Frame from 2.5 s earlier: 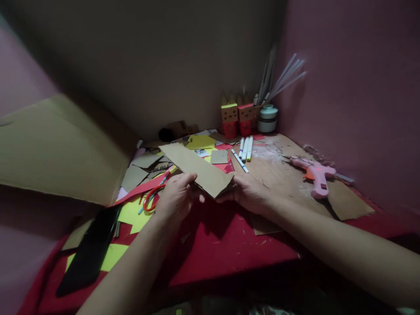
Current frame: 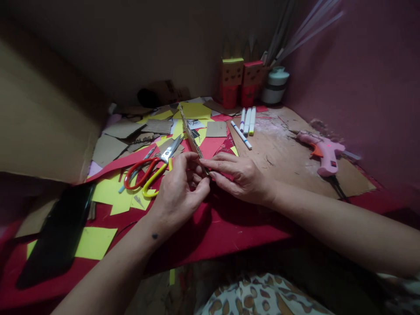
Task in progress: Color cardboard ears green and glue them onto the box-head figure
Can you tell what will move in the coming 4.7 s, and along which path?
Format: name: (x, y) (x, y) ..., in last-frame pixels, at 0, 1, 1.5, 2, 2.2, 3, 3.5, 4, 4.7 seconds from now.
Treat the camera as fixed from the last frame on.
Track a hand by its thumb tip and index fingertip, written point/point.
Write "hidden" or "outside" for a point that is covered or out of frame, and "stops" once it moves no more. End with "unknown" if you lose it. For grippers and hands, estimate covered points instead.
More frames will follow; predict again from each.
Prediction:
long brown cardboard strip: (193, 143) (193, 144) (200, 140) (197, 139) (192, 142) (194, 144) (198, 142) (199, 141) (202, 141)
left hand: (210, 178)/(202, 159) (209, 175)/(206, 187) (201, 182)/(203, 190) (201, 183)/(200, 190) (199, 184)/(197, 189) (199, 178)/(196, 183) (199, 175)/(197, 179) (201, 177)/(200, 181) (199, 180)/(201, 183)
right hand: (214, 173)/(198, 166) (210, 174)/(213, 179) (208, 174)/(213, 180) (203, 175)/(212, 181) (204, 176)/(211, 182) (203, 173)/(209, 179) (205, 168)/(213, 176) (204, 173)/(212, 178) (200, 177)/(211, 180)

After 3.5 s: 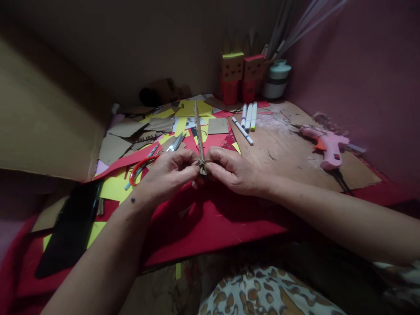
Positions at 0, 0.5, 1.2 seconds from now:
right hand: (207, 164)/(215, 171) (206, 168)/(214, 173) (202, 172)/(213, 174)

